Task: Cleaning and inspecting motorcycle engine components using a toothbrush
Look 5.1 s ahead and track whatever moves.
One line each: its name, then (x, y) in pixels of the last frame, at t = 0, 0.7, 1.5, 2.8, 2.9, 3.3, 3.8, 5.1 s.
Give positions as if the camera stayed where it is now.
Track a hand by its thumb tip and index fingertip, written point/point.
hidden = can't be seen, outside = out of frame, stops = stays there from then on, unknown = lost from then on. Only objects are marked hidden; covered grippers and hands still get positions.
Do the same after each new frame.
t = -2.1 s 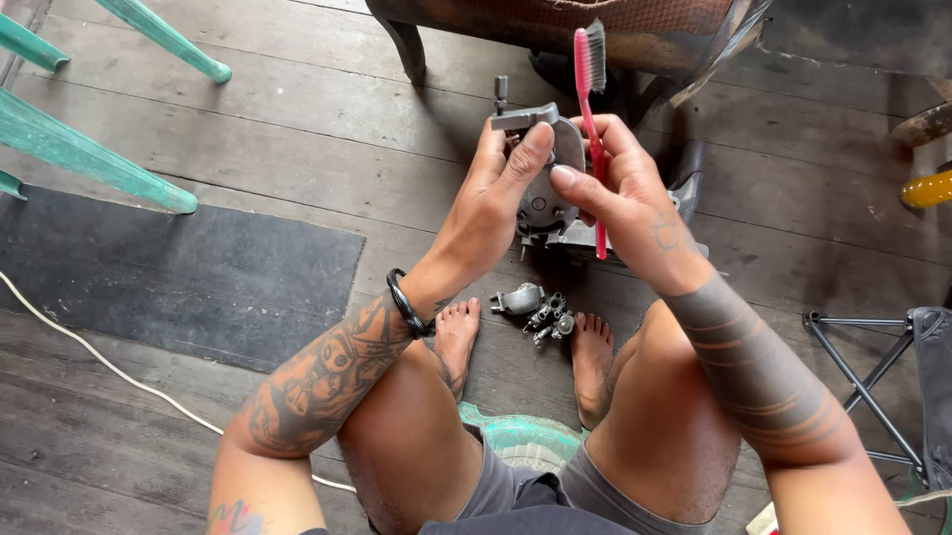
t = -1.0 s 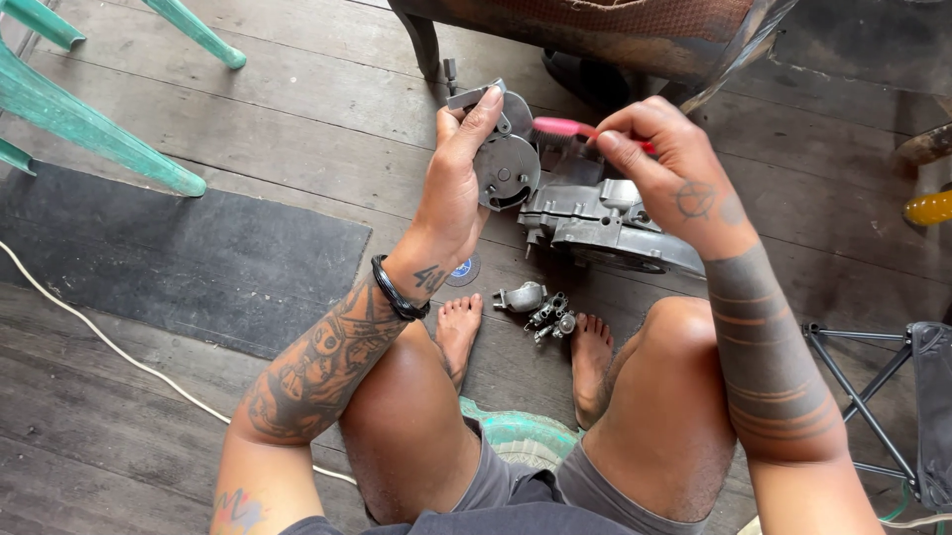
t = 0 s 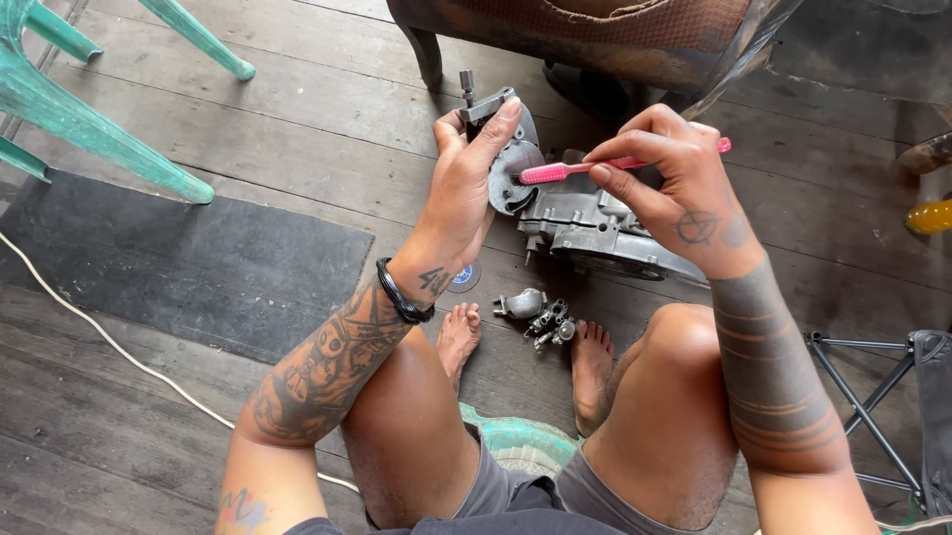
pink toothbrush: (622, 162) (606, 162) (631, 148) (620, 153) (612, 160) (609, 166) (632, 153) (643, 143)
gray metal engine part with round plate and spring: (509, 156) (469, 164) (486, 158) (489, 156) (492, 159) (499, 162) (493, 159) (487, 160)
left hand: (510, 105)/(484, 110) (467, 116)/(446, 119) (478, 102)/(469, 119) (490, 105)/(475, 114) (495, 106)/(475, 110) (504, 114)/(477, 110) (497, 109)/(475, 107) (487, 109)/(473, 109)
right hand: (588, 169)/(584, 160) (567, 170)/(565, 158) (600, 150)/(598, 140) (583, 161)/(581, 148) (576, 169)/(574, 159) (571, 177)/(567, 168) (593, 160)/(589, 151) (604, 150)/(602, 139)

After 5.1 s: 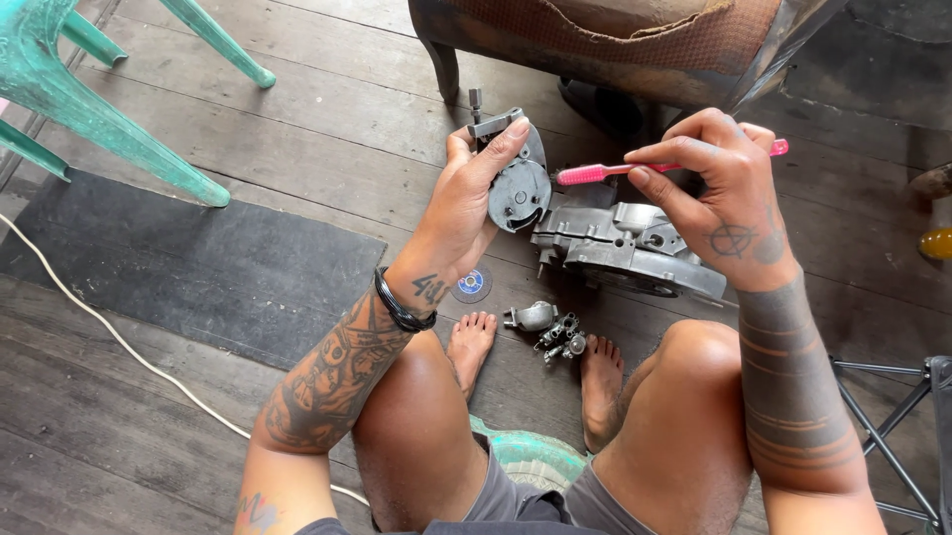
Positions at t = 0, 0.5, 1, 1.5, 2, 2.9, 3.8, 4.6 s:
pink toothbrush: (669, 163) (613, 186) (602, 197) (622, 184) (638, 172) (660, 170) (629, 188) (636, 188)
gray metal engine part with round plate and spring: (513, 175) (512, 177) (518, 178) (513, 175) (514, 173) (522, 174) (531, 178) (536, 178)
left hand: (518, 126)/(500, 126) (519, 131)/(487, 128) (526, 133)/(492, 130) (516, 129)/(488, 131) (518, 124)/(502, 129) (531, 126)/(506, 134) (544, 134)/(508, 132) (549, 137)/(513, 132)
right hand: (629, 169)/(628, 158) (576, 199)/(570, 185) (559, 213)/(559, 200) (577, 193)/(573, 184) (590, 179)/(591, 170) (615, 174)/(614, 162) (584, 202)/(581, 190) (584, 200)/(586, 187)

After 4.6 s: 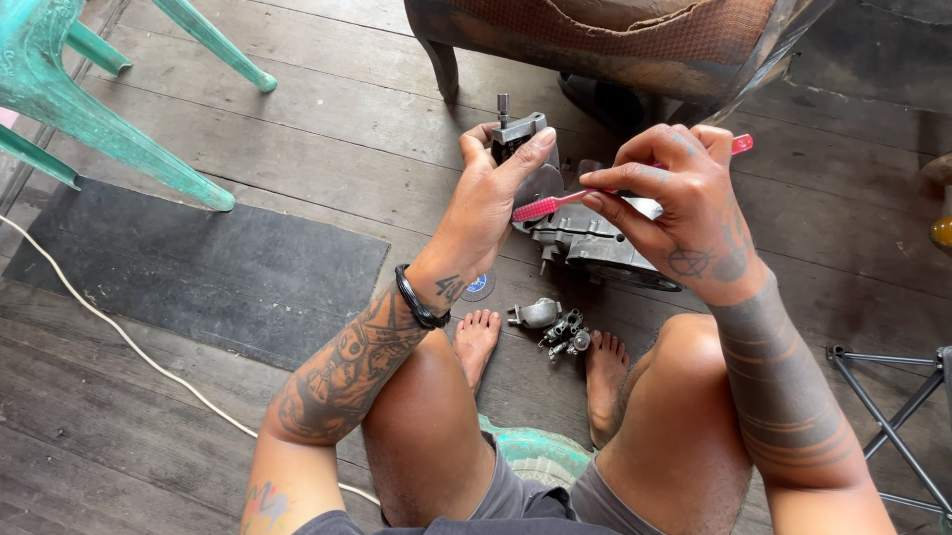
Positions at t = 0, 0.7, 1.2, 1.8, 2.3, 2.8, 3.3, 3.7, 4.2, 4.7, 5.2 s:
pink toothbrush: (631, 183) (649, 174) (655, 170) (671, 167) (683, 163) (688, 162) (665, 178) (674, 162) (663, 159) (643, 165) (672, 145)
left hand: (542, 134)/(507, 129) (534, 134)/(501, 126) (532, 132)/(499, 125) (529, 131)/(498, 125) (535, 136)/(504, 126) (540, 138)/(508, 127) (527, 117)/(519, 127) (537, 123)/(520, 136) (530, 139)/(509, 138) (527, 132)/(500, 138) (530, 123)/(524, 143)
right hand: (578, 196)/(580, 182) (597, 185)/(598, 174) (604, 179)/(606, 169) (621, 173)/(623, 162) (629, 167)/(634, 155) (636, 164)/(640, 154) (616, 194)/(618, 179) (625, 169)/(631, 157) (609, 168)/(620, 154) (601, 172)/(605, 161) (640, 147)/(641, 137)

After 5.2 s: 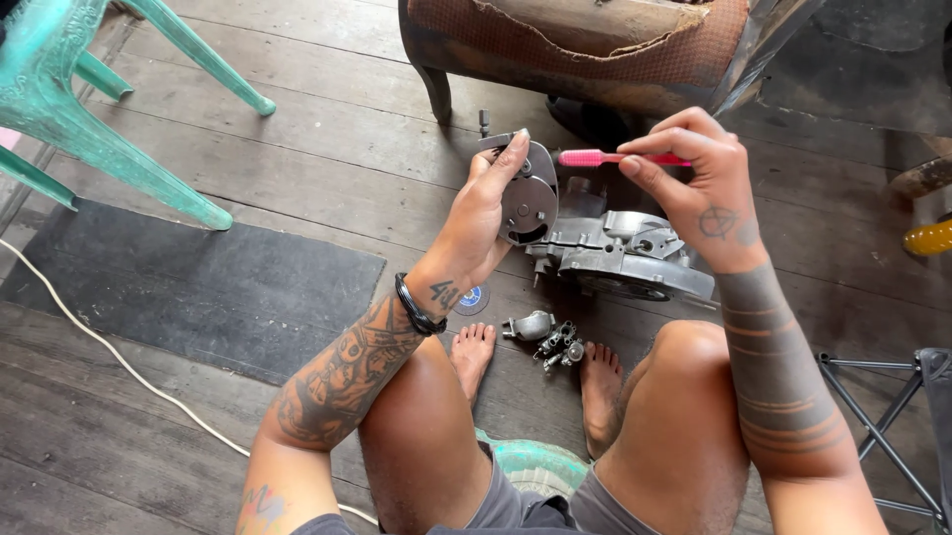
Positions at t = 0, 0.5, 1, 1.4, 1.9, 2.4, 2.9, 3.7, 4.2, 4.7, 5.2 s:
pink toothbrush: (652, 158) (648, 170) (636, 175) (624, 177) (615, 195) (628, 179) (608, 193) (614, 191) (617, 180) (623, 176) (626, 182)
gray metal engine part with round plate and spring: (524, 189) (525, 190) (506, 188) (499, 191) (506, 187) (505, 188) (490, 182) (495, 178) (486, 182) (497, 187) (509, 200)
left hand: (521, 137)/(516, 157) (520, 144)/(521, 145) (483, 127)/(525, 161) (472, 138)/(512, 170) (479, 134)/(516, 169) (475, 137)/(514, 169) (456, 133)/(503, 164) (459, 130)/(495, 153) (452, 133)/(492, 161) (477, 134)/(505, 160) (501, 130)/(536, 178)
right hand: (622, 160)/(623, 151) (615, 172)/(617, 162) (605, 181)/(605, 171) (591, 186)/(592, 177) (582, 209)/(588, 199) (593, 193)/(599, 182) (565, 213)/(574, 202) (573, 206)/(579, 196) (575, 196)/(583, 185) (589, 189)/(593, 179) (591, 192)/(596, 184)

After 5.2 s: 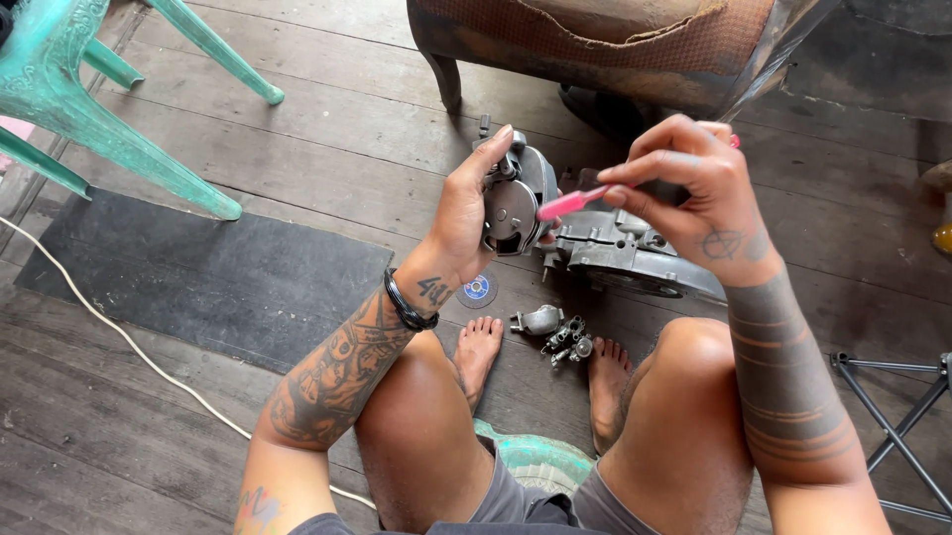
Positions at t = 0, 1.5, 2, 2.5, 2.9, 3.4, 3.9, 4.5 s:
pink toothbrush: (638, 178) (644, 160) (623, 169) (633, 156) (660, 151) (658, 157) (651, 167) (651, 176)
gray metal engine part with round plate and spring: (515, 196) (511, 230) (503, 236) (507, 233) (528, 226) (531, 224) (526, 227) (526, 230)
left hand: (507, 123)/(544, 173) (482, 172)/(494, 153) (479, 171)/(489, 159) (484, 168)/(490, 156) (505, 155)/(509, 148) (506, 153)/(536, 155) (504, 152)/(509, 143) (506, 161)/(510, 149)
right hand: (601, 189)/(607, 180) (602, 166)/(609, 157) (577, 181)/(585, 170) (590, 161)/(597, 149) (618, 156)/(626, 141) (612, 165)/(619, 153) (606, 176)/(612, 166) (606, 189)/(608, 182)

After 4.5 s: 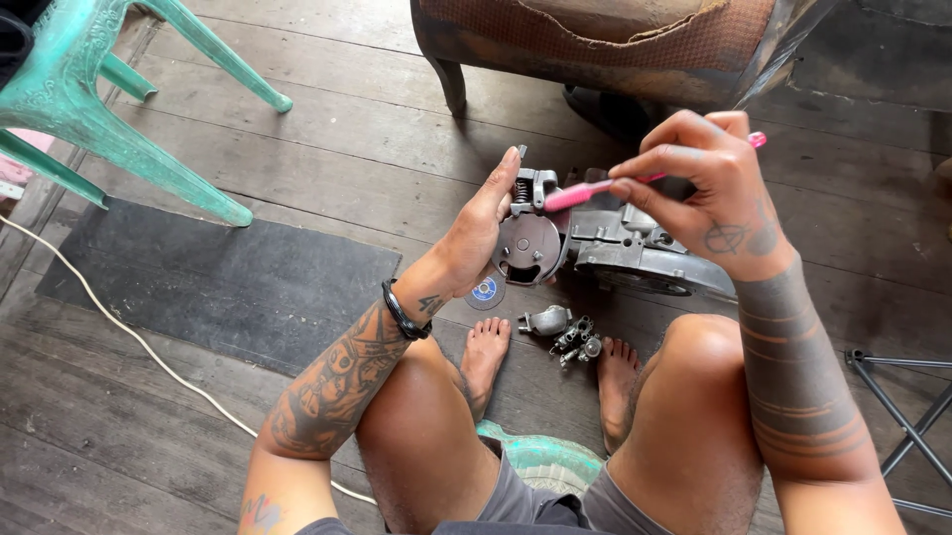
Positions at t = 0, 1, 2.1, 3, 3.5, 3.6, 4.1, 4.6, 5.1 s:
pink toothbrush: (654, 172) (647, 171) (611, 198) (654, 177) (657, 167) (653, 171) (624, 192) (627, 196) (646, 188)
gray metal engine part with round plate and spring: (531, 229) (536, 219) (526, 207) (508, 170) (508, 169) (502, 170) (485, 164) (486, 172) (489, 175)
left hand: (509, 160)/(514, 149) (511, 164)/(522, 151) (510, 170)/(507, 164) (486, 141)/(477, 146) (491, 146)/(489, 143) (482, 145)/(490, 145) (453, 131)/(472, 143) (458, 139)/(468, 149) (465, 138)/(469, 147)
right hand: (610, 186)/(612, 180) (601, 187)/(605, 178) (576, 222)/(575, 210) (604, 194)/(608, 185) (611, 176)/(615, 166) (607, 175)/(611, 168) (597, 190)/(600, 197) (592, 199)/(595, 199) (600, 189)/(599, 184)

